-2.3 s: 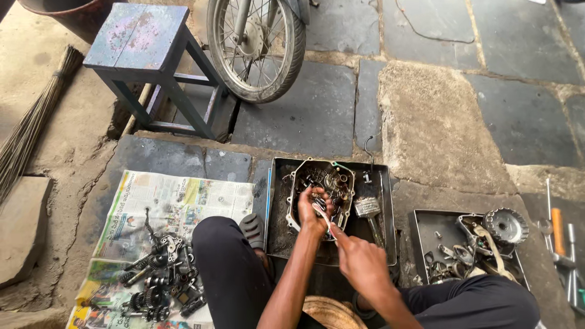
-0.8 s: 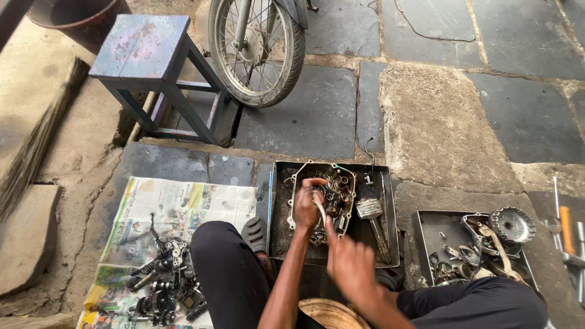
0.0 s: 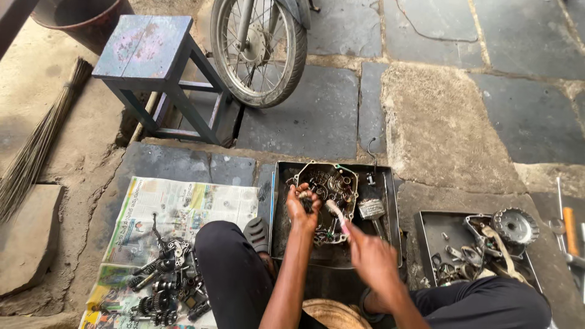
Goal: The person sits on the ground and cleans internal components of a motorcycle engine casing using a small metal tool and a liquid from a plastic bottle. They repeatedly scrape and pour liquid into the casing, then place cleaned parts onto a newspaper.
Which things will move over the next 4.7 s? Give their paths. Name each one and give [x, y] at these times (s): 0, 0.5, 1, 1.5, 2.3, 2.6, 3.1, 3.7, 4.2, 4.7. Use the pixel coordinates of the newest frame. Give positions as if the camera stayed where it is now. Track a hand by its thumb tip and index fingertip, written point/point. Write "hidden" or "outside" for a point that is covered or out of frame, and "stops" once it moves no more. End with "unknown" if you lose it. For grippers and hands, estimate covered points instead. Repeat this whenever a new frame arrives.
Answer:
pink and white toothbrush: [340, 218] [327, 212] [321, 220] [337, 191] [316, 194] [310, 196] [343, 181] [326, 222] [323, 217] [368, 229]
handful of small metal bolts and parts: [306, 201] [318, 196] [315, 200] [319, 196] [324, 194] [323, 193] [317, 199] [313, 201] [312, 206] [304, 205]
left hand: [291, 185]/[306, 184] [309, 181]/[320, 182] [309, 183]/[314, 191] [306, 182]/[322, 172] [317, 187]/[324, 174] [307, 184]/[320, 175] [305, 185]/[314, 178] [295, 182]/[312, 186] [297, 189]/[310, 192] [291, 188]/[302, 192]
right hand: [355, 245]/[348, 228] [349, 237]/[340, 219] [335, 245]/[327, 222] [347, 213]/[344, 196] [323, 209]/[328, 201] [319, 213]/[323, 202] [337, 197]/[338, 191] [341, 244]/[335, 225] [333, 241]/[327, 223] [370, 244]/[375, 234]

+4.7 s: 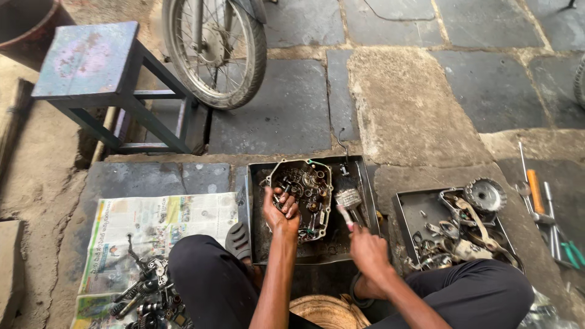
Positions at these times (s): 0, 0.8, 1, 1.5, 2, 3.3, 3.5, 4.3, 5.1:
pink and white toothbrush: [347, 218] [340, 237] stops
yellow plastic squeeze bottle: hidden hidden hidden [384, 208] [424, 182] [373, 176] [369, 179] [381, 171] [366, 178]
handful of small metal bolts and parts: [282, 204] [276, 203] [277, 206] [286, 210] [298, 202] [318, 212] [318, 210] [317, 207] [313, 201]
left hand: [267, 188]/[278, 191] [266, 184]/[272, 193] [269, 186]/[272, 201] [294, 215]/[299, 214] [310, 201]/[303, 202] [319, 197]/[328, 193] [321, 194]/[324, 192] [312, 184]/[320, 198] [302, 189]/[318, 189]
right hand: [352, 232]/[356, 222] [358, 234]/[361, 219] [355, 236]/[363, 222] [374, 205]/[394, 205] [443, 181]/[416, 187] [360, 193]/[376, 169] [356, 196]/[367, 173] [370, 188]/[387, 163] [351, 193]/[358, 175]

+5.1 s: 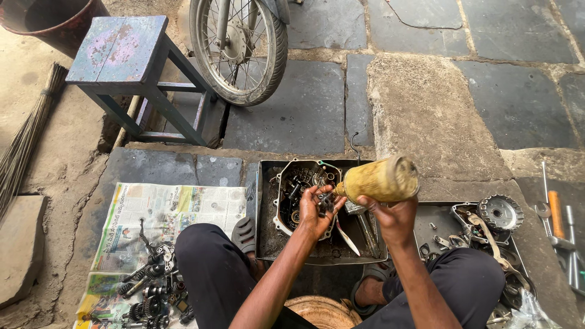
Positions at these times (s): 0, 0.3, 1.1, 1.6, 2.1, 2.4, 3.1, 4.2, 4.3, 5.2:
yellow plastic squeeze bottle: [378, 181] [375, 187] [371, 190] [371, 191] [373, 198] [365, 201] [366, 201] [377, 192] [371, 191] [378, 196]
left hand: [313, 188]/[329, 190] [321, 182]/[327, 191] [321, 182]/[329, 198] [316, 181]/[332, 183] [310, 189]/[331, 179] [309, 188]/[327, 180] [322, 184]/[335, 183] [305, 183]/[333, 181] [306, 183]/[334, 182] [324, 192]/[338, 184]
right hand: [361, 195]/[370, 177] [355, 202]/[361, 188] [352, 207]/[361, 185] [351, 206]/[364, 181] [352, 213]/[375, 181] [344, 214]/[366, 184] [344, 218]/[365, 183] [355, 204]/[363, 189] [352, 206]/[361, 188] [357, 209]/[366, 189]

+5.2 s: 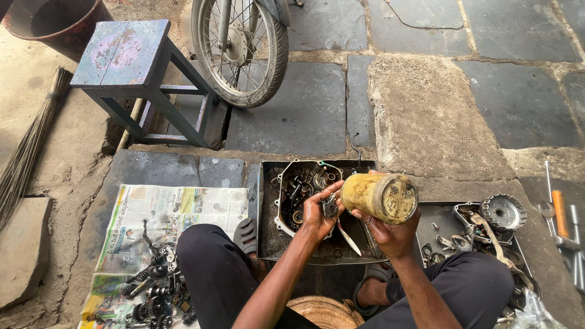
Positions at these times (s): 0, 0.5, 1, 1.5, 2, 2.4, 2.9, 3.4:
yellow plastic squeeze bottle: [378, 196] [384, 193] [381, 194] [383, 194] [410, 180] [393, 215] hidden hidden
handful of small metal bolts and parts: [329, 207] [328, 210] [330, 202] [330, 204] [320, 207] [330, 184] [310, 191] [319, 194]
left hand: [326, 193]/[339, 185] [315, 188]/[340, 191] [318, 192]/[332, 190] [315, 191]/[334, 192] [324, 186]/[333, 200] [333, 191]/[338, 188] [318, 192]/[319, 179] [323, 197]/[327, 184]
right hand: [358, 209]/[367, 189] [365, 207]/[374, 189] [362, 206]/[367, 193] [362, 206]/[374, 189] [417, 172]/[410, 176] [380, 211]/[397, 204] [367, 219]/[379, 216] [372, 212]/[381, 205]

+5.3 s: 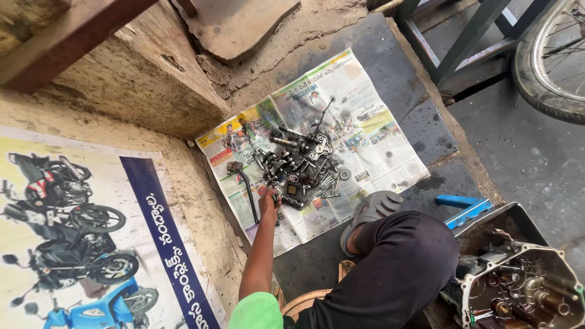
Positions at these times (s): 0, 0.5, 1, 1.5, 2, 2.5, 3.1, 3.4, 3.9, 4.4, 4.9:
handful of small metal bolts and parts: [275, 196] [286, 173] hidden hidden hidden hidden hidden hidden hidden hidden hidden
handful of oily bolts and washers: hidden hidden hidden hidden hidden hidden [514, 267] [533, 262] [556, 278] [531, 266] [554, 277]
left hand: [274, 180]/[279, 183] [287, 174]/[288, 162] [294, 153]/[294, 142] [574, 254]/outside [510, 251]/[510, 257] [514, 257]/[508, 259] [521, 275]/[534, 269] [538, 268]/[533, 271] [569, 283]/[577, 281] [557, 268]/[539, 260] outside/[569, 275]

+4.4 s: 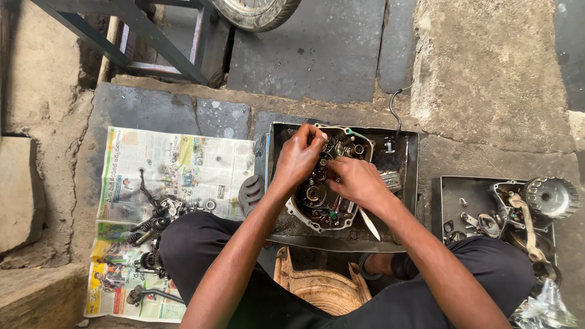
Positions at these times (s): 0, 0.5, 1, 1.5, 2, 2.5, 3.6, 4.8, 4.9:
handful of oily bolts and washers: [315, 146] [326, 140] [318, 137] [317, 137] [315, 136] [328, 146] [305, 133] [304, 131] [300, 128]
left hand: [321, 133]/[317, 137] [335, 122]/[334, 128] [327, 121]/[324, 128] [320, 112]/[326, 131] [315, 111]/[325, 127] [331, 124]/[335, 143] [308, 111]/[315, 112] [303, 106]/[310, 122] [299, 105]/[306, 120]
right hand: [333, 183]/[332, 169] [318, 181]/[311, 178] [331, 168]/[330, 163] [323, 163]/[323, 163] [319, 162]/[318, 165] [336, 148]/[334, 141] [358, 148]/[350, 129] [320, 150]/[318, 142] [313, 158]/[308, 148]

